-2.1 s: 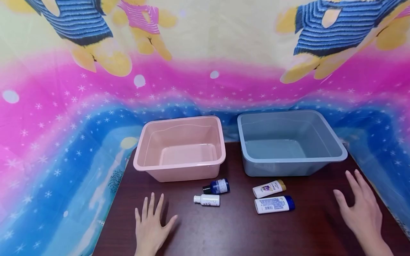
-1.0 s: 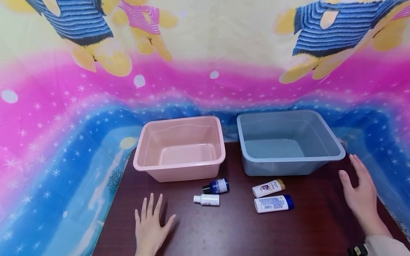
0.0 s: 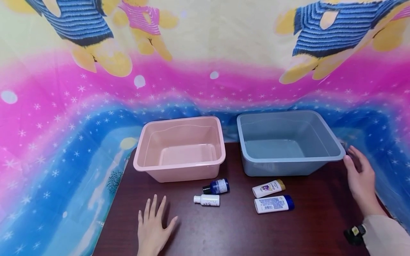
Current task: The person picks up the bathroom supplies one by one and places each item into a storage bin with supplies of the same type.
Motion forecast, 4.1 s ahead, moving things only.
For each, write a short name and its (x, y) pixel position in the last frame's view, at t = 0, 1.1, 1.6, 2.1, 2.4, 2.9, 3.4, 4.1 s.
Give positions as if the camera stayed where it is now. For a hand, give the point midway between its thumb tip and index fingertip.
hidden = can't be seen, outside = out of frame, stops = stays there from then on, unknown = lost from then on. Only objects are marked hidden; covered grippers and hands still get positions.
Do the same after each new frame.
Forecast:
right hand: (353, 153) (344, 148) (344, 148) stops

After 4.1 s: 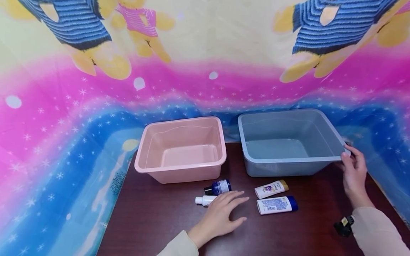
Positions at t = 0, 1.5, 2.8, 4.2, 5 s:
left hand: (250, 209) (276, 206) (285, 204) (284, 207) (285, 208)

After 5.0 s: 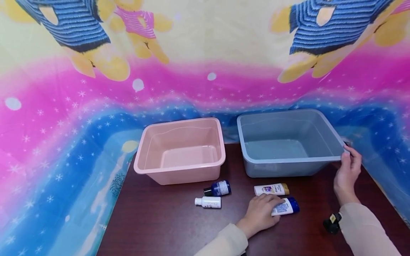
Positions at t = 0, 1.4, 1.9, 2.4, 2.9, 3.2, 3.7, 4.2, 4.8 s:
white shampoo bottle with blue cap: (281, 207) (282, 202) (280, 203) (278, 199) (274, 197) (272, 198) (271, 193) (277, 187) (281, 174)
left hand: (285, 209) (285, 205) (284, 205) (281, 201) (278, 199) (276, 200) (275, 195) (280, 188) (283, 177)

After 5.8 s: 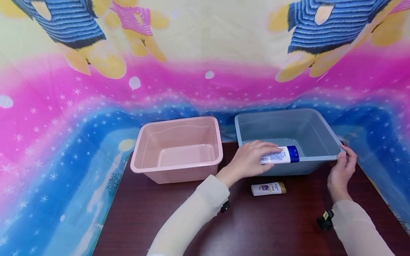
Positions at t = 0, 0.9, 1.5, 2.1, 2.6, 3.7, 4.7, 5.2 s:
white shampoo bottle with blue cap: (279, 155) (280, 146) (276, 142) (272, 145) (269, 148) hidden hidden hidden
left hand: (281, 157) (283, 149) (279, 144) (275, 147) (271, 150) (270, 146) (284, 153) (284, 164)

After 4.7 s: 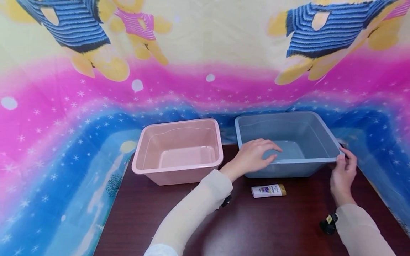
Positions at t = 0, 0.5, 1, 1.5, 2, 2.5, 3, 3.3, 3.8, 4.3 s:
left hand: (283, 155) (283, 165) (283, 176) (282, 187) (281, 194) (282, 205) (280, 200) unknown

